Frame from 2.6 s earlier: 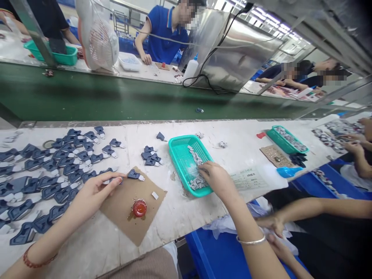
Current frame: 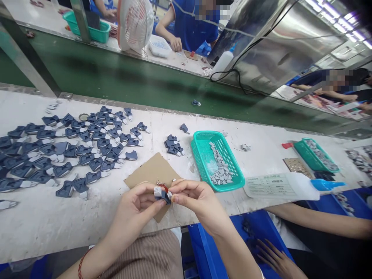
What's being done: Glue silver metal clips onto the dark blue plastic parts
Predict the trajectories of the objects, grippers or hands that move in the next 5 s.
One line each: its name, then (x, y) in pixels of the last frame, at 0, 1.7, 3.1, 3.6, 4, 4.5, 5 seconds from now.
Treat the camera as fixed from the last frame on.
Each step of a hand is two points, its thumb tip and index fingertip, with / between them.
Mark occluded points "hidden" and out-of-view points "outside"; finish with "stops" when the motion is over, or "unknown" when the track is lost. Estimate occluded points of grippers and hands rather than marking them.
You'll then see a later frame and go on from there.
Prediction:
dark blue plastic part with white tip: hidden hidden (140, 149) (141, 189) (140, 197) (144, 199) (144, 199)
small silver metal clip: hidden hidden hidden hidden hidden (179, 180) (163, 188)
left hand: (167, 198)/(166, 193) (128, 162)/(133, 158) (143, 142)/(137, 140) (142, 186)/(140, 180) (142, 195)/(142, 189) (145, 200)/(142, 194) (147, 200)/(145, 195)
right hand: (169, 198)/(169, 192) (216, 156)/(210, 154) (212, 157)/(210, 157) (206, 157)/(202, 158) unknown

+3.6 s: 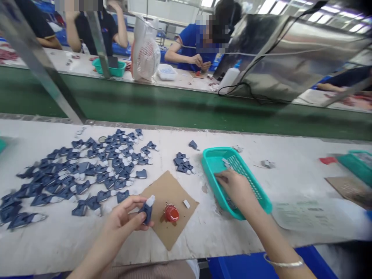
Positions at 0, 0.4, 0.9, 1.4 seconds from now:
dark blue plastic part with white tip: (147, 211) (146, 219) (150, 222) (151, 222)
small silver metal clip: hidden hidden (187, 202) (171, 210)
left hand: (148, 208)/(147, 201) (148, 218)/(149, 210) (152, 223)/(150, 216) (154, 224)/(152, 217)

